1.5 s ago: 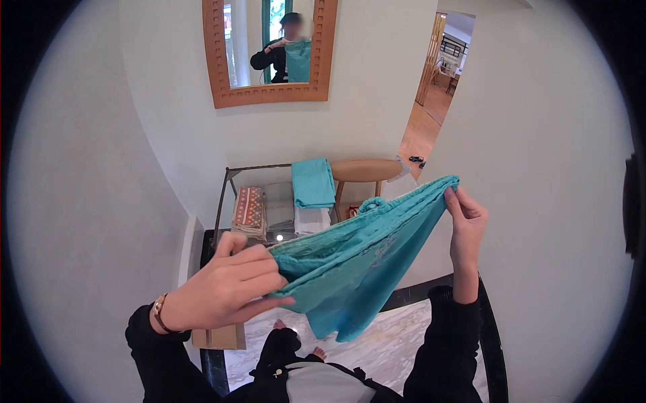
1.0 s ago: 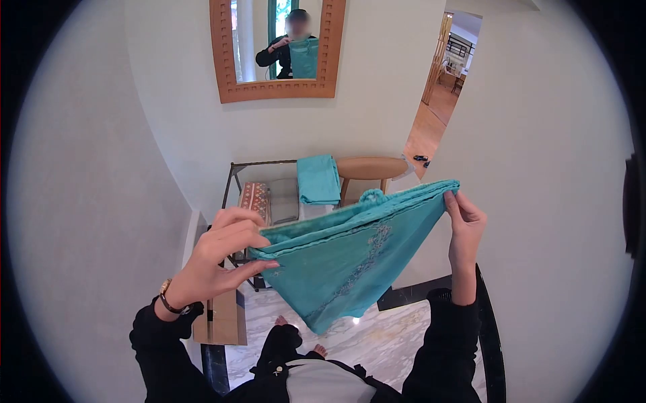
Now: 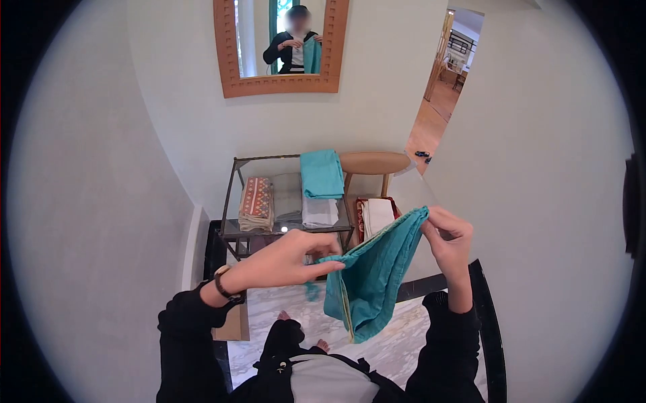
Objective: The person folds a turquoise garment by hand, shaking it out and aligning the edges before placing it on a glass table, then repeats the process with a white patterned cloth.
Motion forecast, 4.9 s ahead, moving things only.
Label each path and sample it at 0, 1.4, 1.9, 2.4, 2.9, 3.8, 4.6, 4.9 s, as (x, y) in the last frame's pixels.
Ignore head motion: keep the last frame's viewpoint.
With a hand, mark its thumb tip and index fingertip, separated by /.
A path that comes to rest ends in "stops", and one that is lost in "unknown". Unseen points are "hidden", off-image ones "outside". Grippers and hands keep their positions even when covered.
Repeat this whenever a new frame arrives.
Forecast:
turquoise cloth with floral embroidery: (371, 277) (360, 277) (372, 268) (374, 265) (370, 272) (356, 264) (327, 228) (314, 222)
left hand: (342, 270)/(334, 262) (339, 274)/(330, 277) (322, 282)/(308, 280) (295, 291)/(283, 286) (275, 305)/(270, 287) (268, 243)/(265, 224) (238, 152)/(234, 146) (216, 147)/(210, 145)
right hand: (418, 222)/(416, 211) (397, 248)/(395, 234) (419, 233)/(418, 221) (447, 217)/(444, 209) (442, 229)/(441, 219) (449, 232)/(448, 221) (408, 160)/(403, 151) (394, 152)/(387, 145)

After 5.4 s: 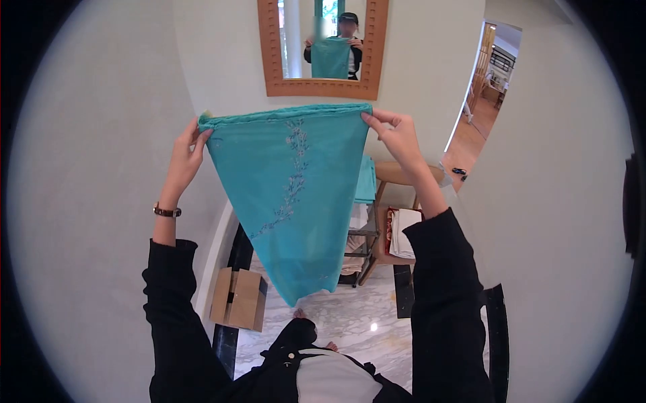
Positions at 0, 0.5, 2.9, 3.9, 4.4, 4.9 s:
turquoise cloth with floral embroidery: (291, 196) (298, 203) (444, 211) (471, 236) (442, 212) (388, 214)
left hand: (209, 130)/(209, 118) (203, 127)/(207, 120) (558, 215)/(544, 195) (528, 211)/(523, 209) (463, 224)/(458, 219) (419, 233)/(414, 226)
right hand: (365, 115)/(363, 109) (364, 111)/(358, 113) (528, 111)/(516, 104) (537, 155)/(531, 154) (466, 154)/(461, 153) (430, 159)/(426, 157)

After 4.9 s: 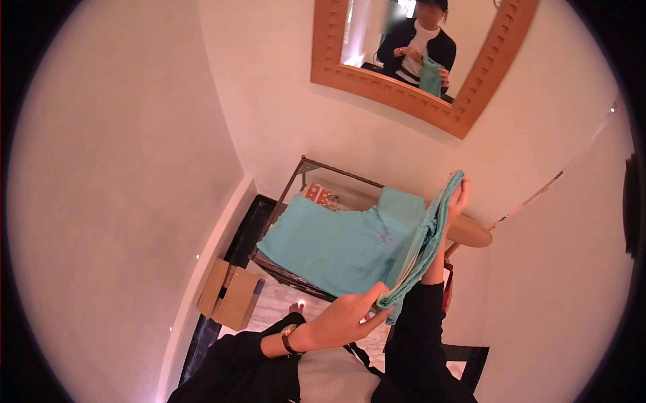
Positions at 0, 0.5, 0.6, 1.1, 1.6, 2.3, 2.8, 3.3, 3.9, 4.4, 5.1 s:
turquoise cloth with floral embroidery: (348, 252) (324, 240) (322, 240) (331, 250) (345, 248) (346, 248) (344, 247) (347, 249) (349, 243) (321, 205) (305, 226)
left hand: (388, 313)/(383, 297) (272, 245)/(272, 244) (271, 244)/(271, 245) (271, 244)/(263, 242) (272, 247)/(265, 242) (270, 242)/(263, 239) (267, 239)/(261, 237) (265, 236)/(260, 233) (304, 264)/(302, 242) (312, 303)/(319, 288) (300, 294)/(306, 286)
right hand: (453, 179)/(447, 173) (319, 176)/(320, 175) (316, 178)/(318, 176) (299, 164)/(298, 158) (311, 244)/(306, 235) (410, 224)/(411, 219) (411, 296)/(401, 304) (419, 308)/(418, 309) (433, 273)/(435, 272) (294, 199)/(301, 195) (311, 220)/(315, 220)

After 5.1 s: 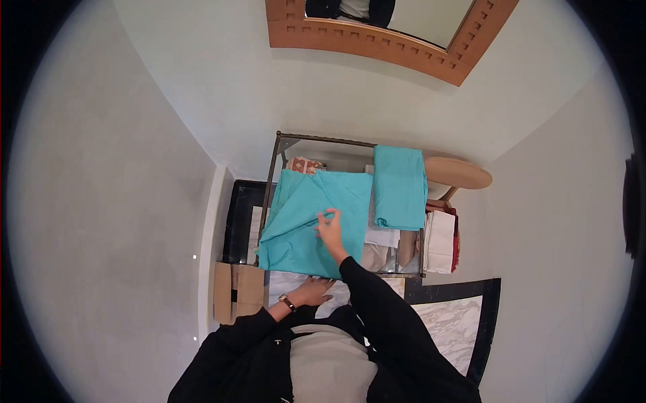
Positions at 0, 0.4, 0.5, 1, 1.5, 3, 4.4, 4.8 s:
turquoise cloth with floral embroidery: (313, 222) (308, 224) (307, 222) (313, 220) (313, 218) (305, 218) (316, 253) (316, 253)
left hand: (330, 295)/(332, 283) (266, 254)/(266, 241) (260, 252)/(259, 237) (254, 250)/(259, 239) (276, 251)/(275, 232) (255, 242)/(260, 229) (287, 273)/(291, 265) (283, 279)/(288, 262)
right hand: (318, 214)/(321, 211) (297, 185)/(299, 171) (295, 183)/(299, 165) (347, 259)/(360, 245) (345, 265)/(360, 249) (360, 234)/(343, 221) (365, 281)/(354, 270) (367, 280)/(358, 266)

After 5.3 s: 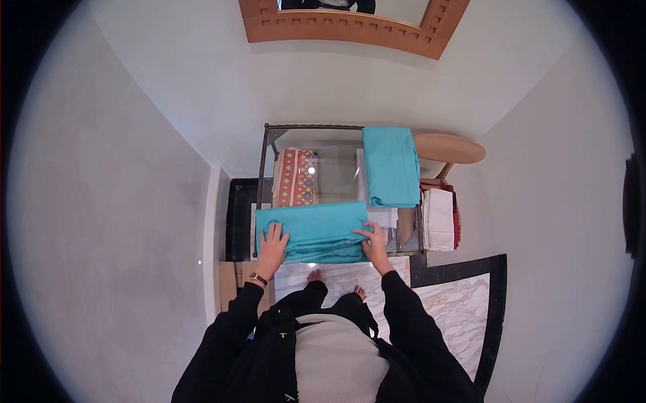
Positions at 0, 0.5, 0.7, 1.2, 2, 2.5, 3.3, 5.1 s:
turquoise cloth with floral embroidery: (313, 232) (314, 228) (316, 230) (314, 235) (327, 230) (401, 230) (390, 162) (391, 166)
left hand: (284, 252)/(286, 236) (282, 247)/(283, 231) (280, 250)/(281, 235) (297, 269)/(292, 248) (318, 258)/(313, 255) (368, 218)/(390, 219) (384, 173)/(375, 161) unknown
right hand: (364, 242)/(355, 230) (368, 235)/(360, 222) (371, 243)/(364, 227) (365, 236)/(373, 228) (364, 225)/(359, 219) (438, 253)/(414, 232) (404, 201)/(391, 188) (451, 228)/(444, 229)

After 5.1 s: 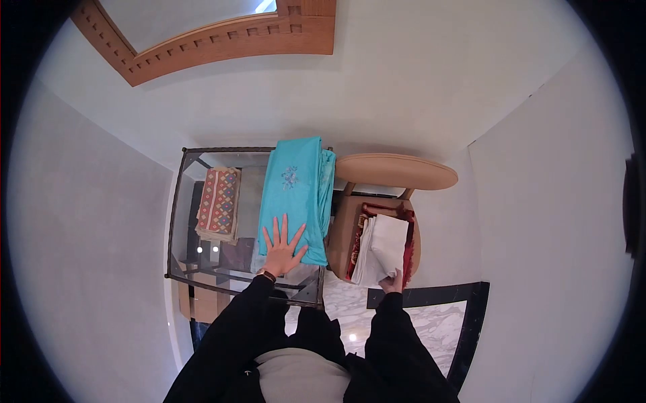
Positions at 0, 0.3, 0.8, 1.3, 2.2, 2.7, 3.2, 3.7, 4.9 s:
white cloth with orange flowers and scalloped edge: (387, 249) (405, 243) (389, 299) (236, 339) (188, 274) (192, 274) (202, 279) (190, 280) (187, 295)
right hand: (395, 267)/(390, 265) (419, 257)/(412, 249) (415, 302)/(417, 282) (287, 340)/(290, 323) (243, 289)/(252, 272) (207, 319)/(211, 301) (214, 311)/(219, 292) (201, 326)/(198, 307) (252, 306)/(255, 299)

